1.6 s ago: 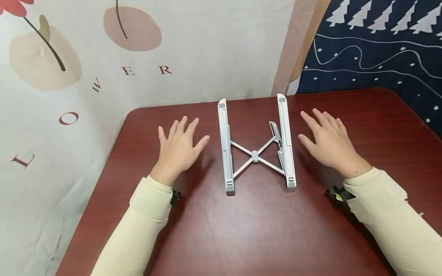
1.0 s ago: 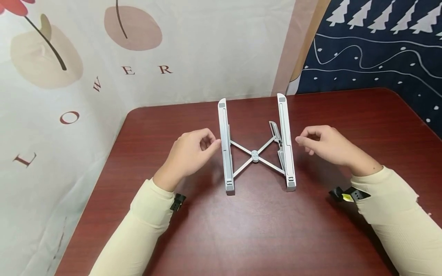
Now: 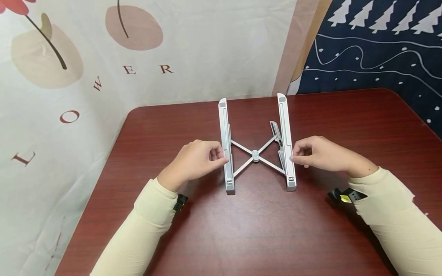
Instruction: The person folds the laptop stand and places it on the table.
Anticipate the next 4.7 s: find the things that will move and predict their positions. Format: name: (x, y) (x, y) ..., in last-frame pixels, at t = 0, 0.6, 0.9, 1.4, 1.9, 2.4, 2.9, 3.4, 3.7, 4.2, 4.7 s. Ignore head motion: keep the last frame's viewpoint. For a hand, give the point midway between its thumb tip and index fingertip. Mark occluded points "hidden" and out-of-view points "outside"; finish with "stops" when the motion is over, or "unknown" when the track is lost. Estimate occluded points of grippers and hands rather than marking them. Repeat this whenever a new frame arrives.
left hand: (218, 161) (217, 168) (217, 170) (218, 170) (218, 171) (219, 172) stops
right hand: (288, 162) (288, 167) (288, 168) (288, 168) (287, 168) (286, 169) (286, 169) (285, 169) stops

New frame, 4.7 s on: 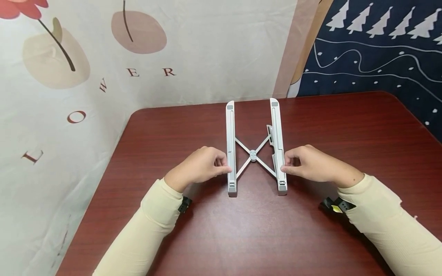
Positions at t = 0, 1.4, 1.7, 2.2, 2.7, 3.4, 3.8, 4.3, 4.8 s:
left hand: (220, 172) (223, 174) (223, 175) (224, 175) (226, 176) stops
right hand: (280, 172) (277, 173) (276, 174) (275, 174) (274, 175) (271, 175) stops

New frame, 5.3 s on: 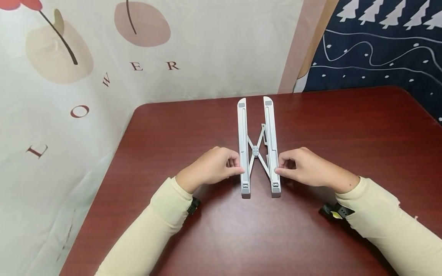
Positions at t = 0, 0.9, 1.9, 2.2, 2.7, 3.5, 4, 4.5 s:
left hand: (233, 173) (237, 176) (240, 179) stops
right hand: (274, 174) (271, 176) (268, 179) (268, 180) (265, 180) stops

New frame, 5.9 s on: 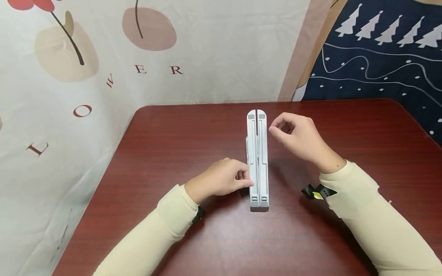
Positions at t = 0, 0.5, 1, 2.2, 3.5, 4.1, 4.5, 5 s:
left hand: (242, 186) (242, 186) (242, 186) (245, 180) (241, 178) (238, 176) (235, 175) (232, 174)
right hand: (267, 129) (265, 122) (263, 117) (257, 117) (260, 116) (263, 116) (266, 117) (269, 118)

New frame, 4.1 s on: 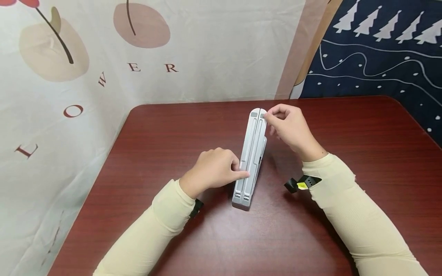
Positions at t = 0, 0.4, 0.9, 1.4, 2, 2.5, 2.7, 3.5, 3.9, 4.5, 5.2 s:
left hand: (234, 177) (231, 176) (228, 174) (226, 173) (223, 169) (223, 167) (222, 166) (224, 164) stops
right hand: (260, 116) (263, 116) (266, 117) (269, 119) (271, 120) (273, 122) (274, 124) (277, 129) (280, 125) (281, 128) (274, 144)

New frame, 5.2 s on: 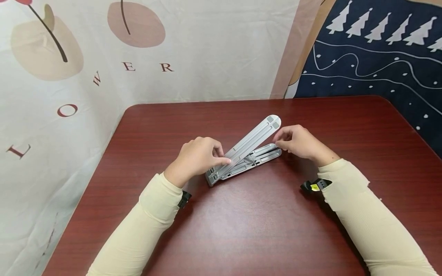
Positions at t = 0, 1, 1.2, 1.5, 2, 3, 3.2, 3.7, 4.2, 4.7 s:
right hand: (270, 144) (268, 151) (267, 150) (268, 152) (269, 152) (269, 152) (269, 152) (270, 154) (270, 156) (272, 160)

